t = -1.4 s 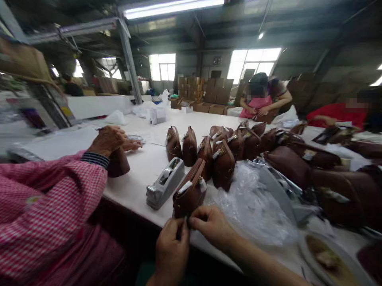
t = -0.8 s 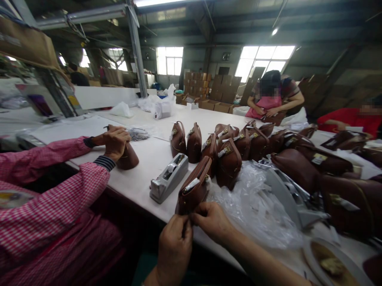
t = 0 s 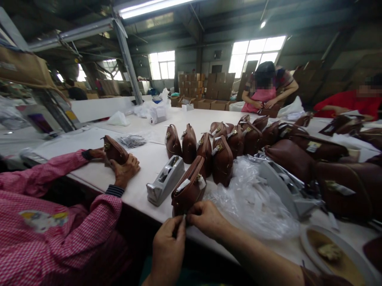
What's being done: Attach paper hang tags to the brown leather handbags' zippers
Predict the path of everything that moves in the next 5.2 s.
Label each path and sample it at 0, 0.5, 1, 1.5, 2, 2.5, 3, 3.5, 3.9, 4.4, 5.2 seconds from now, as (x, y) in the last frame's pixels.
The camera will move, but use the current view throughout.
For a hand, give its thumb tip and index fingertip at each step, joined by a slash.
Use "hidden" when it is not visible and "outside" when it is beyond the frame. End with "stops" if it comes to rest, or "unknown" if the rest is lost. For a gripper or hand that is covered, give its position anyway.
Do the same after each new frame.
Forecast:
small white paper tag: (184, 218) (186, 220) (186, 220) (184, 222) (187, 228) (183, 222) (185, 222) stops
left hand: (184, 221)/(186, 218) (188, 221)/(187, 220) (189, 218)/(188, 224) (186, 220)/(187, 225) (186, 222)/(187, 220) (184, 218)/(184, 220) (183, 221)/(186, 229) (186, 226)/(190, 217) (183, 228)/(189, 217) (186, 228)/(185, 226) (181, 228)/(181, 230)
right hand: (189, 218)/(187, 220) (191, 219)/(185, 222) (189, 216)/(188, 220) (184, 217)/(184, 225) (183, 216)/(187, 224) (184, 216)/(188, 225) (183, 215)/(188, 224) (188, 216)/(187, 225) (191, 209)/(186, 224) (190, 208)/(187, 223) (195, 216)/(194, 220)

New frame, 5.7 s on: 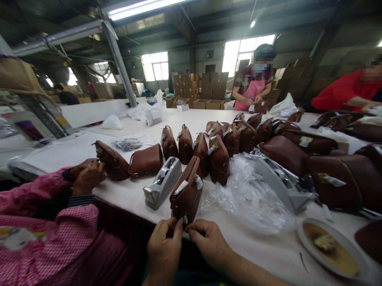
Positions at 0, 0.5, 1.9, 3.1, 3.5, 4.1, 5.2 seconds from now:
right hand: (190, 233)/(181, 234) (191, 230)/(183, 231) (239, 198)/(233, 199) (247, 191)/(243, 190) (256, 191)/(252, 194) (218, 223)/(219, 228) (184, 224)/(181, 229)

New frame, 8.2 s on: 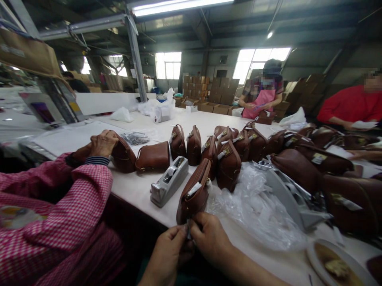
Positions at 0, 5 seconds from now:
small white paper tag: (189, 231) (192, 221)
right hand: (192, 222)/(192, 234) (232, 223)/(231, 235)

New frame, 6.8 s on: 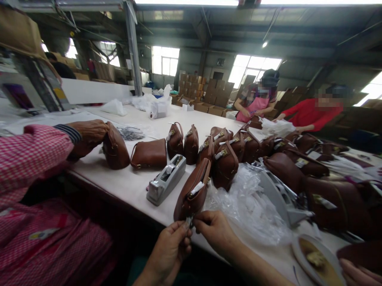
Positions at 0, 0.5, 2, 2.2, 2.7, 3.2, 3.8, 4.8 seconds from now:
small white paper tag: (190, 222) (187, 226) (188, 225) (190, 223) (188, 225) (189, 227) (190, 228) (193, 230)
right hand: (196, 222)/(192, 230) (191, 222)/(184, 228) (192, 221)/(193, 221) (197, 223)/(194, 221) (194, 225)/(194, 225) (192, 225)/(193, 226) (194, 225)/(191, 235) (194, 221)/(194, 232)

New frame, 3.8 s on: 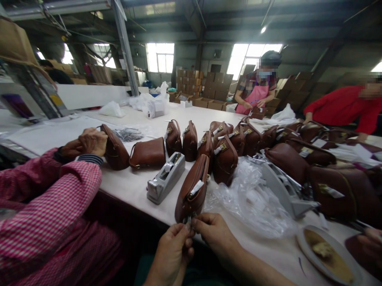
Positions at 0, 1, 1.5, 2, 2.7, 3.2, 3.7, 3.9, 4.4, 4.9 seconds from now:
left hand: (193, 224)/(189, 228) (193, 222)/(189, 221) (193, 220)/(187, 220) unknown

